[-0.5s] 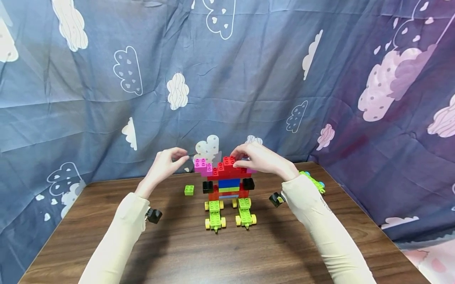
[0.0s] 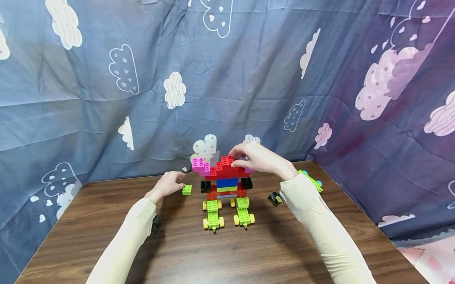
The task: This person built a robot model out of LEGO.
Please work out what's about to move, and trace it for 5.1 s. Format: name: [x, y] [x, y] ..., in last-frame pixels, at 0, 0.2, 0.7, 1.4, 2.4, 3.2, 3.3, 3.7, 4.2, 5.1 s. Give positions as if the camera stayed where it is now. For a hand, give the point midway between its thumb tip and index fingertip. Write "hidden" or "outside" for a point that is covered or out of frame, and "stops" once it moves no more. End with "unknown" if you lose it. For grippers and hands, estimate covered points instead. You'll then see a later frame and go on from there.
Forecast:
small lime green square brick: [187, 190] [187, 190] [187, 191] [183, 193] [169, 149] [209, 148] [211, 149] [222, 154] [226, 156] [228, 157]
left hand: [192, 180] [192, 185] [192, 192] [186, 194] [171, 150] [211, 149] [214, 150] [224, 154] [229, 157] [232, 157]

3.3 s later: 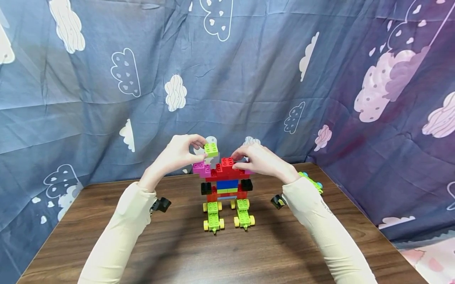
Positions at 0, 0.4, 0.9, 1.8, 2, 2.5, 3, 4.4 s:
small lime green square brick: [211, 150] [222, 155] [226, 157] stops
left hand: [214, 151] [224, 155] [229, 158] [232, 158] [232, 158] [232, 159] [232, 160] [208, 167]
right hand: [239, 165] [239, 165] [242, 165] [239, 159] [240, 159] [239, 160] [239, 161] [294, 166]

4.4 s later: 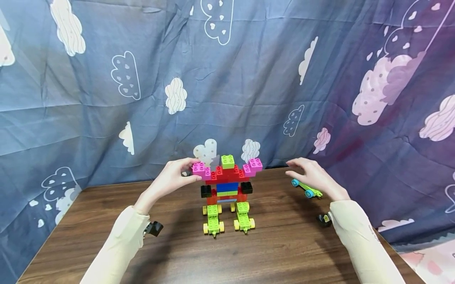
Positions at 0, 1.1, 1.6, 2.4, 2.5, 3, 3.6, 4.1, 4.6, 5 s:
lime green car base with blue wheels: [308, 188] [303, 188] [303, 194] [306, 201] [307, 202] [305, 193] [299, 172] [285, 158] [270, 153] [255, 151]
right hand: [293, 169] [313, 191] [313, 196] [312, 201] [312, 201] [311, 193] [306, 172] [292, 158] [277, 153] [262, 151]

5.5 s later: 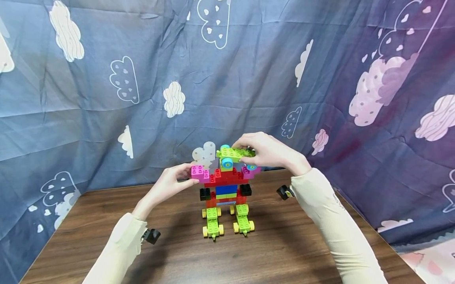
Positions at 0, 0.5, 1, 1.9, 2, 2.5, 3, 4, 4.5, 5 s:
lime green car base with blue wheels: [237, 155] [229, 158] [226, 159] stops
right hand: [244, 156] [234, 157] [232, 158] stops

